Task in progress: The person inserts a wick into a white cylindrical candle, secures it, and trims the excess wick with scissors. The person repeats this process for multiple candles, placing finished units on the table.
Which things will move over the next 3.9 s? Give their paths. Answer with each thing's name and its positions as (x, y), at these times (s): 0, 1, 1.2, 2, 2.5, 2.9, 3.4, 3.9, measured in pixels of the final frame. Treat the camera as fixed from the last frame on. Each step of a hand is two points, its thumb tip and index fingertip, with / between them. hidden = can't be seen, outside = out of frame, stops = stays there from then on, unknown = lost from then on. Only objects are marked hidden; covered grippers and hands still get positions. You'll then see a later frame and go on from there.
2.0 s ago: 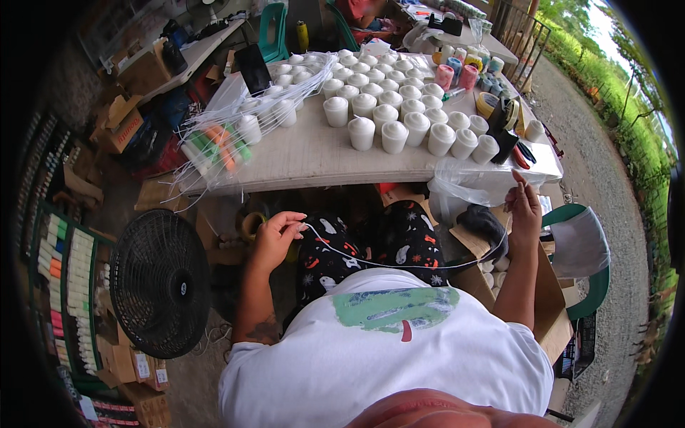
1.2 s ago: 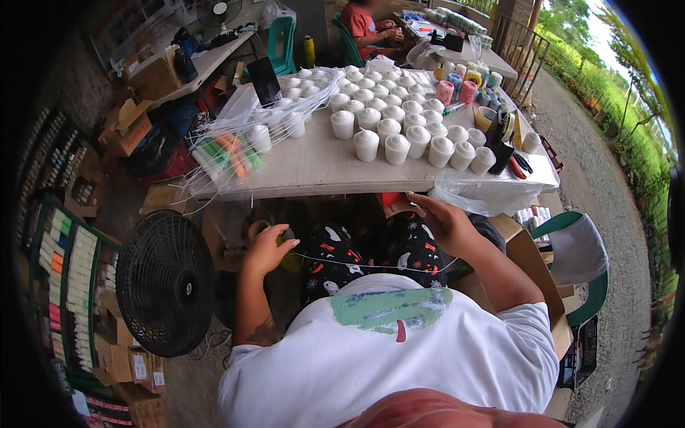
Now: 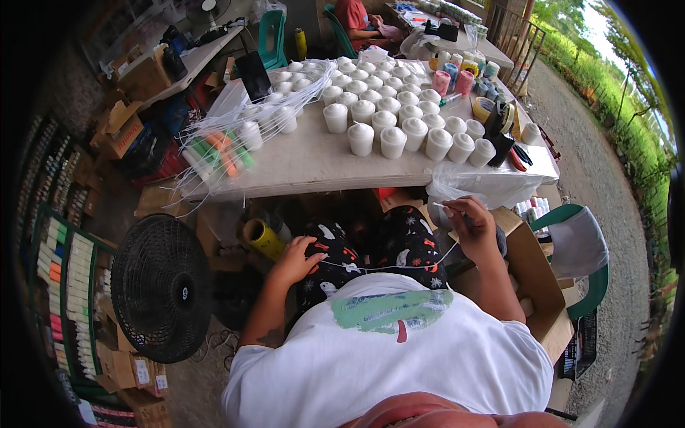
long white wick strand: (394, 267) (424, 258) (399, 264) (383, 264) (391, 263) (404, 262) (400, 247) (388, 237)
left hand: (322, 253)/(314, 240) (302, 253)/(297, 246) (347, 225)/(347, 216) (383, 219)/(382, 225) (409, 226)/(430, 205) (414, 203)/(418, 197) (410, 207)/(407, 205) (405, 182)/(402, 177)
right hand: (448, 212)/(447, 205) (557, 194)/(553, 183) (444, 223)/(440, 210) (400, 225)/(393, 216) (414, 210)/(411, 201) (426, 208)/(428, 200) (416, 218)/(415, 207) (428, 180)/(427, 172)

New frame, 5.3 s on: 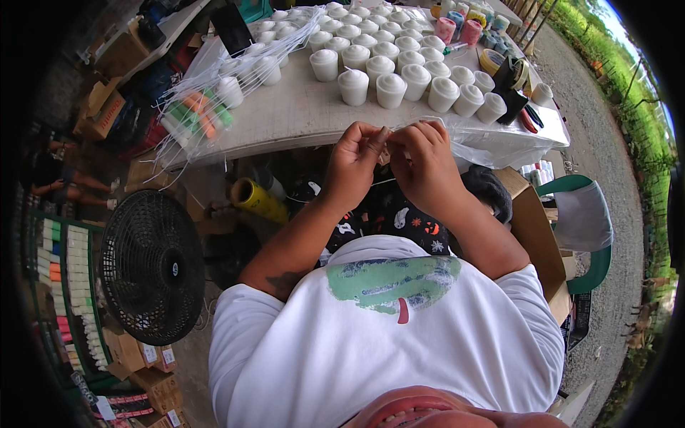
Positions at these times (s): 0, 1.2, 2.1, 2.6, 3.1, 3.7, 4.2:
long white wick strand: (381, 182) (399, 156) (409, 154) (412, 161) (396, 187) (397, 191) (400, 164)
left hand: (383, 133)/(385, 137) (405, 179)/(399, 180) (406, 173)/(404, 171) (409, 182)/(406, 180) (401, 141)/(395, 142) (395, 165)/(391, 166) (372, 205)/(369, 205)
right hand: (391, 149)/(389, 140) (407, 182)/(402, 183) (424, 177)/(410, 173) (422, 184)/(413, 183) (417, 156)/(420, 146) (402, 180)/(401, 162) (393, 216)/(395, 209)

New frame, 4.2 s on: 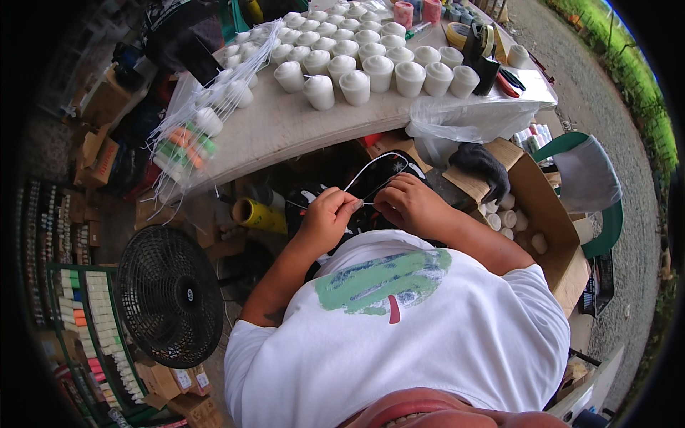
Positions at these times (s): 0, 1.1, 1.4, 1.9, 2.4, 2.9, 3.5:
long white wick strand: (377, 158) (397, 173) (436, 178) (451, 129) (369, 187) (405, 171) (392, 158)
white cylindrical candle: (289, 76) (289, 76) (289, 76) (289, 76) (292, 74) (258, 109) (271, 126)
left hand: (357, 204)/(355, 205) (231, 227)/(237, 231) (278, 210)/(285, 205) (300, 158)/(302, 148) (310, 81)/(278, 66) (289, 110)/(253, 94) (301, 125)/(262, 106)
right hand: (379, 211)/(380, 204) (551, 120)/(541, 110) (627, 151)/(618, 125) (453, 151)/(440, 136) (385, 198)/(377, 193) (405, 169)/(400, 168) (405, 159)/(405, 154)

